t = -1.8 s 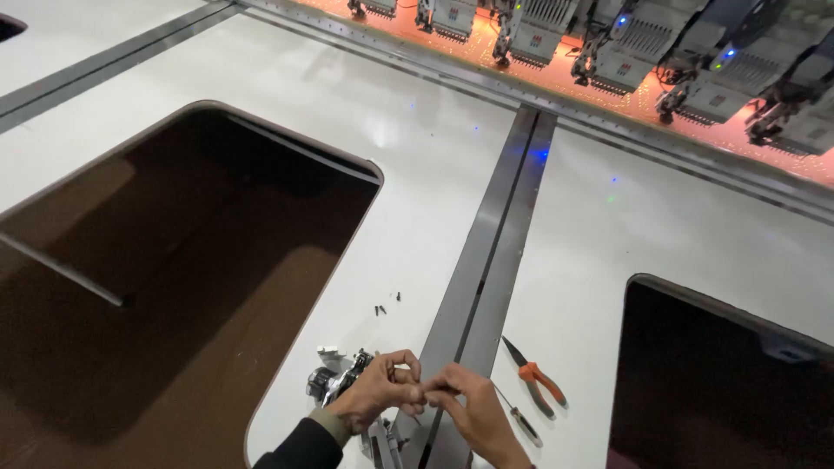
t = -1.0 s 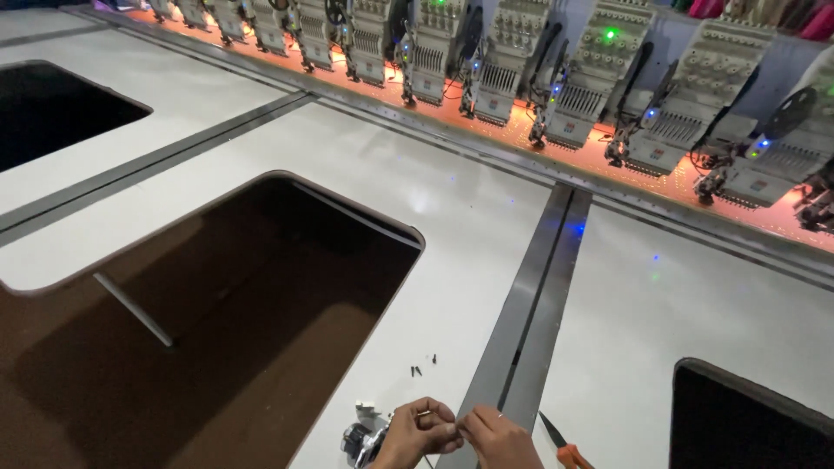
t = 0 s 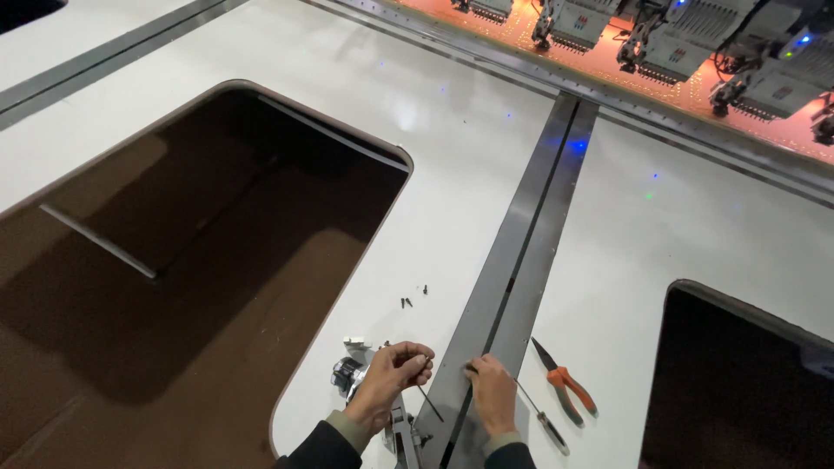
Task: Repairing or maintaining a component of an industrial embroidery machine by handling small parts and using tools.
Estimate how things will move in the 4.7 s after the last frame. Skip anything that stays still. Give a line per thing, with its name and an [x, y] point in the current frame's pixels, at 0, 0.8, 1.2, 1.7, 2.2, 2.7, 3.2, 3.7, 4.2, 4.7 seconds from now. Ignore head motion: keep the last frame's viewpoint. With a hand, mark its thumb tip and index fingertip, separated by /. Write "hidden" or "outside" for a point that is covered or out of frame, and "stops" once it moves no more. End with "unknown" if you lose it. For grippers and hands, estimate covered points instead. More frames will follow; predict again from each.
thin black hex key: [430, 403] [428, 404] [434, 413] [436, 417] [437, 420] [435, 418] [434, 415] [434, 415] [428, 410] [428, 410]
small metal part: [427, 361] [430, 367] [446, 370] [451, 373] [446, 372] [447, 377] [449, 379] [447, 376] [432, 365] [419, 355]
left hand: [425, 357]/[433, 357] [431, 367]/[432, 364] [449, 371]/[443, 366] [456, 378]/[449, 370] [446, 375]/[448, 370] [451, 377]/[442, 374] [453, 378]/[446, 373] [449, 377]/[445, 375] [421, 349]/[423, 323] [408, 367]/[415, 343]
right hand: [465, 369]/[469, 373] [462, 367]/[466, 374] [453, 371]/[454, 379] [456, 370]/[455, 376] [452, 377]/[452, 372] [455, 381]/[452, 373] [458, 387]/[454, 380] [451, 381]/[454, 380] [456, 349]/[452, 352] [445, 346]/[446, 339]

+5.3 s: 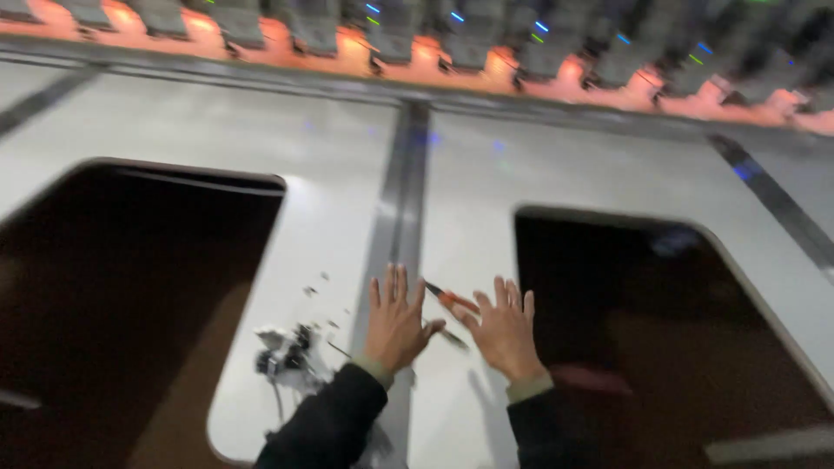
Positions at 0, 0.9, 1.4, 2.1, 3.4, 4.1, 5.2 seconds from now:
left hand: [447, 324]/[422, 283] outside outside outside outside outside outside
right hand: [455, 308]/[475, 296] outside outside outside outside outside outside

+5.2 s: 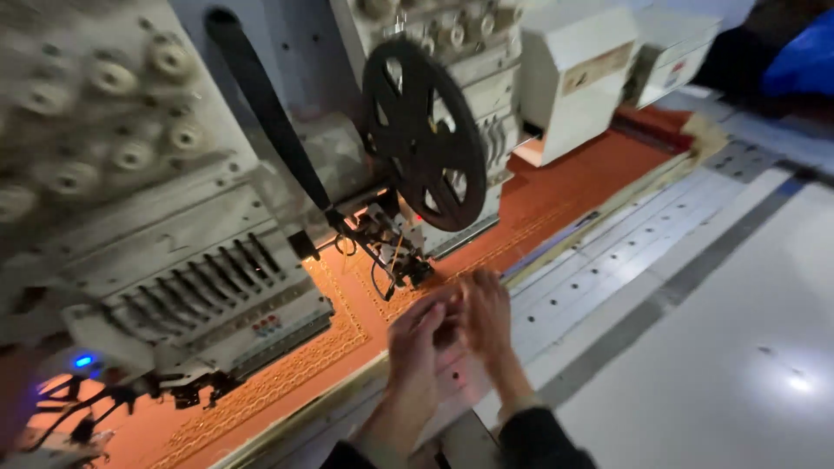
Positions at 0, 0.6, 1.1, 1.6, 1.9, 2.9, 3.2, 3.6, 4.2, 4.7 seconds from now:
left hand: [445, 307]/[454, 290] [454, 224]/[447, 211] [394, 217]/[400, 180] [461, 271]/[465, 283] [462, 241]/[461, 234] [452, 225]/[469, 246] [448, 228]/[462, 231] [442, 230]/[447, 226] stops
right hand: [459, 297]/[457, 284] [456, 269]/[465, 282] [467, 256]/[470, 270] [473, 234]/[485, 244] [478, 252]/[471, 250] [459, 227]/[462, 222] [455, 217]/[458, 208] [448, 205]/[451, 190] [450, 206]/[457, 181] [446, 211]/[453, 206]

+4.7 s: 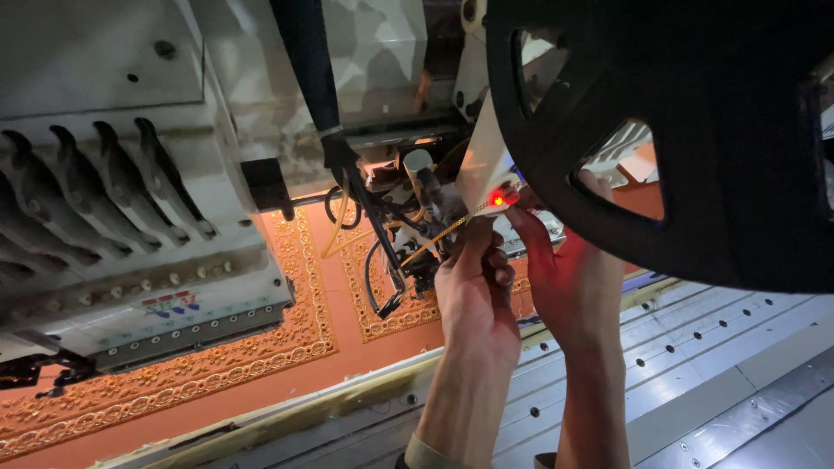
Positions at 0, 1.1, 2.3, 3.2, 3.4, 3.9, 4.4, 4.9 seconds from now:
fine embroidery thread: [490, 216] [488, 278] [472, 261] stops
left hand: [488, 225]/[492, 234] [491, 281]/[492, 300] [463, 270]/[468, 271] [465, 269]/[470, 270] [466, 269]/[471, 273] [467, 267]/[466, 273] [474, 269]/[472, 281] [467, 270]/[468, 276]
right hand: [513, 202]/[525, 199] [498, 277]/[487, 285] [477, 253]/[479, 254] [481, 254]/[483, 255] [488, 250]/[488, 253] [475, 251]/[478, 254] stops

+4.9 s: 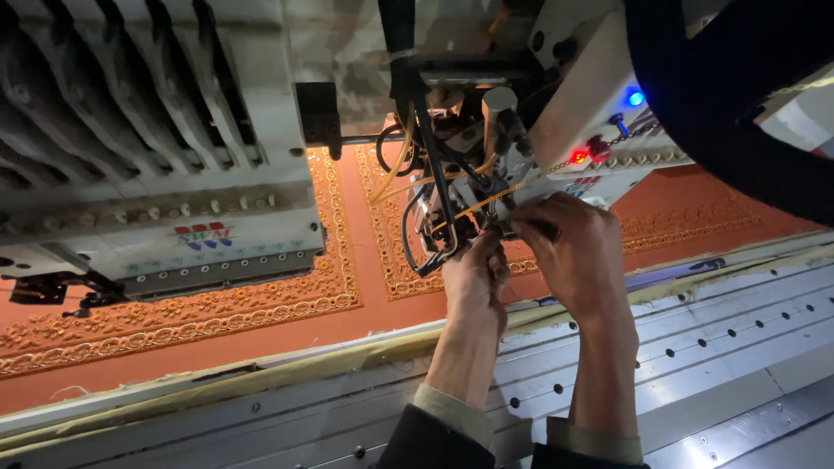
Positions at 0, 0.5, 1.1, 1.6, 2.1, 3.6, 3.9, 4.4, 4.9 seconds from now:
fine embroidery thread: [503, 223] [502, 268] hidden hidden hidden hidden hidden hidden hidden
left hand: [495, 236]/[496, 242] [514, 326]/[517, 321] [470, 284]/[482, 236] [473, 281]/[482, 235] [476, 277]/[480, 235] unknown
right hand: [514, 216]/[512, 216] [516, 262]/[506, 256] [541, 263]/[529, 263] [523, 257]/[512, 241] [506, 250]/[493, 226] [585, 349]/[587, 276] unknown

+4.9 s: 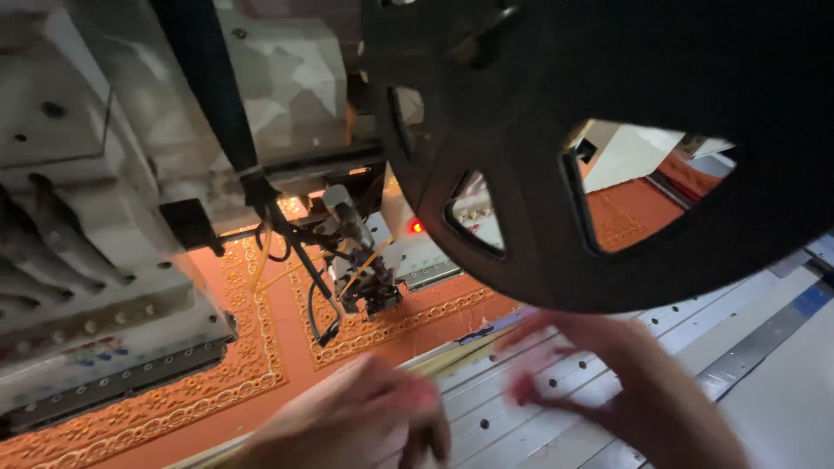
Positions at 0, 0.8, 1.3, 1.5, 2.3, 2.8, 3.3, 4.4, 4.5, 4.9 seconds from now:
fine embroidery thread: hidden [407, 303] [407, 302] [408, 303] [408, 293] [409, 290] [403, 302] [411, 329] hidden hidden
left hand: [442, 385]/[430, 447] [382, 326]/[399, 310] [385, 326]/[398, 304] [386, 326]/[399, 304] [406, 308]/[400, 289] [404, 301]/[397, 292] [390, 314]/[388, 309] [426, 456]/outside [427, 455]/outside [431, 435]/[473, 437]
right hand: [503, 366]/[515, 359] [406, 305]/[417, 296] [405, 305]/[416, 296] [403, 305]/[414, 297] [418, 292]/[423, 295] [416, 293]/[423, 293] [410, 299]/[418, 297] [406, 323]/[409, 333] [424, 316]/[417, 318] [444, 283]/[422, 276]

